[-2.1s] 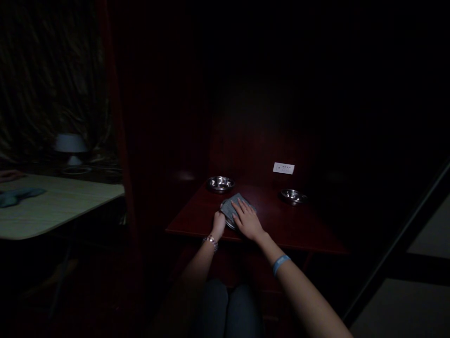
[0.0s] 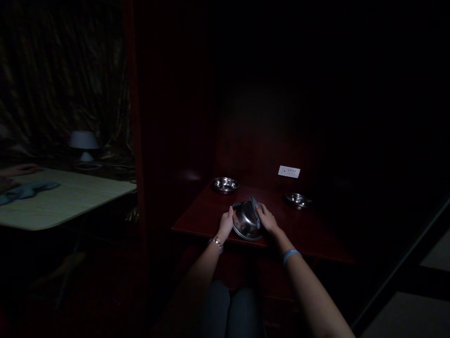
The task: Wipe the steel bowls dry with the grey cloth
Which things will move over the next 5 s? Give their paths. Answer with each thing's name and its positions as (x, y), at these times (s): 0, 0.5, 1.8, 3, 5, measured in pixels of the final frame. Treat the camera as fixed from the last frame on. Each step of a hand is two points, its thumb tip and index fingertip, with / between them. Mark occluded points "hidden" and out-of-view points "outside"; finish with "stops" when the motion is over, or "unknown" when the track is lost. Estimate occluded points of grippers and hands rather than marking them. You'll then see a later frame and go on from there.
grey cloth: (256, 211) (259, 219) (259, 227) (249, 226) hidden
right hand: (257, 206)/(256, 204) (263, 215)/(259, 213) (264, 220)/(259, 220) (252, 224)/(251, 226) unknown

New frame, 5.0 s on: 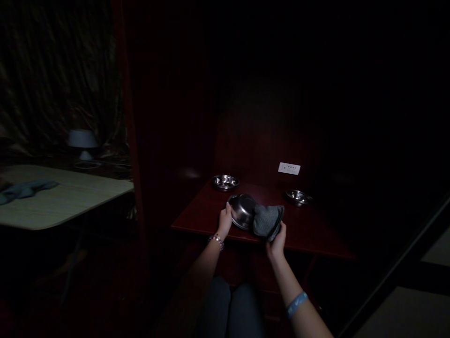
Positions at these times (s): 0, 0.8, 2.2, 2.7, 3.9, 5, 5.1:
steel bowl: (243, 212) (244, 212) (245, 218) (244, 218) (243, 222) (243, 217) (243, 217)
grey cloth: hidden (259, 217) (243, 209) (245, 210) (239, 215) (254, 212) (254, 212)

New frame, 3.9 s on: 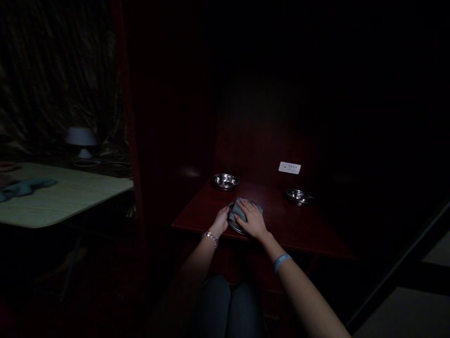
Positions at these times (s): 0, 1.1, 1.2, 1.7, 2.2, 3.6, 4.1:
grey cloth: (239, 214) (254, 211) (255, 211) (258, 215) stops
right hand: (236, 217)/(237, 202) (253, 209)/(251, 201) (255, 209)/(253, 202) (261, 208)/(260, 203) stops

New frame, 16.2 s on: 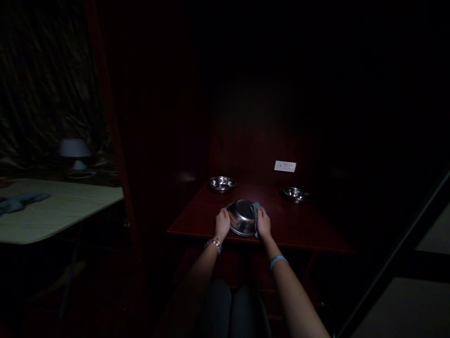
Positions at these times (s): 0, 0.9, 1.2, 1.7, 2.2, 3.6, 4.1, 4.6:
grey cloth: (256, 214) (256, 214) (256, 215) (255, 215) (255, 215) (253, 212) (246, 214) (239, 214)
right hand: (259, 209)/(256, 207) (259, 209)/(256, 207) (259, 209)/(256, 207) (260, 209)/(256, 207) (260, 209)/(256, 207) (257, 209)/(255, 204) (248, 215)/(244, 204) (239, 218)/(237, 205)

